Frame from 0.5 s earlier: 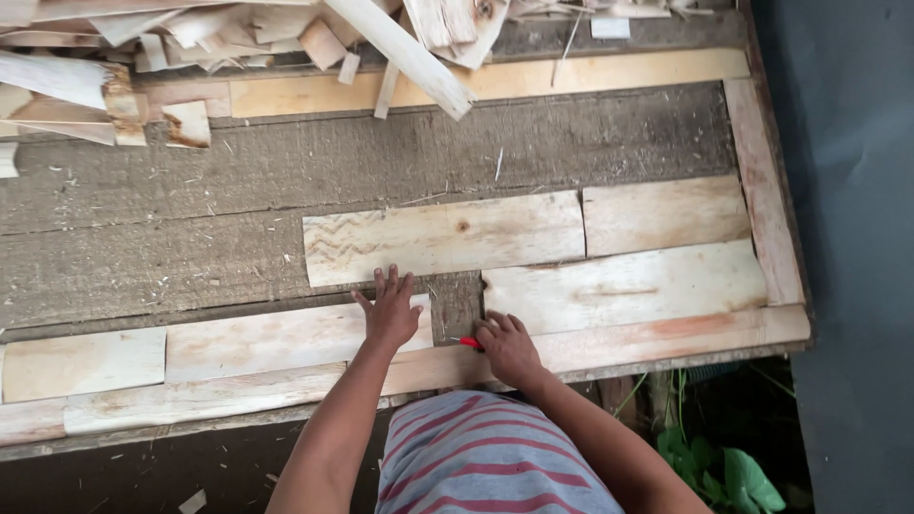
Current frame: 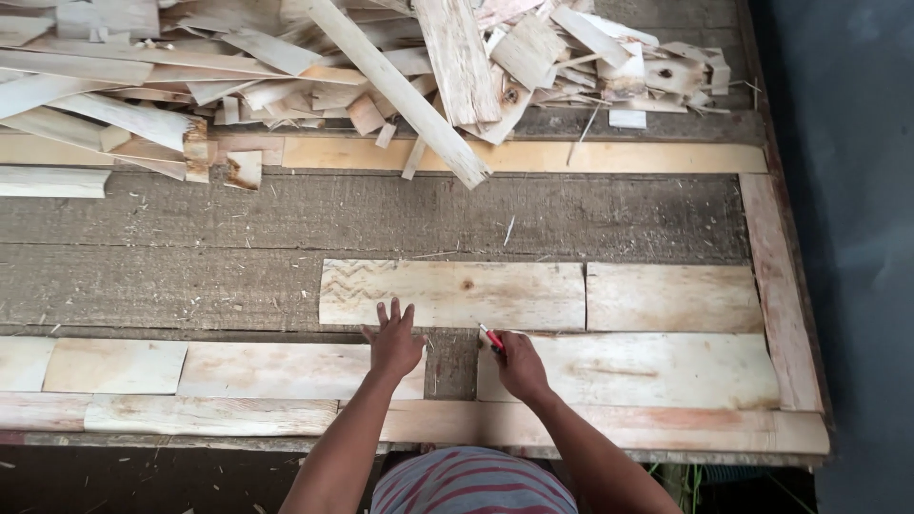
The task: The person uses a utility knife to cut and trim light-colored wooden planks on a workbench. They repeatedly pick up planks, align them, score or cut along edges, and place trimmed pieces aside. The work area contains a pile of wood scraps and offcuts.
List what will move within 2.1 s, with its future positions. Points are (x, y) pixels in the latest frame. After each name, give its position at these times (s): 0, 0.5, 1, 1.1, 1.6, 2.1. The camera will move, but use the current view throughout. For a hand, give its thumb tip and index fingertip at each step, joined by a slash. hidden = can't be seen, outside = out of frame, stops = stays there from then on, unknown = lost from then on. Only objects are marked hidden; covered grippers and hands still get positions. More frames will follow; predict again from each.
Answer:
red utility knife: (494, 340) (529, 235) (563, 97) (566, 71) (556, 59) (567, 89)
square pale wood veneer piece: (528, 51) (528, 51) (528, 51) (528, 51) (524, 53) (543, 63)
left hand: (424, 334)/(411, 306) (461, 248)/(443, 228) (470, 191)/(462, 187) (471, 189)/(468, 192) (462, 196)/(461, 196) (465, 205)/(462, 203)
right hand: (494, 353)/(496, 340) (516, 247)/(520, 241) (547, 91)/(556, 92) (553, 63)/(556, 68) (544, 49)/(548, 53) (556, 78)/(562, 81)

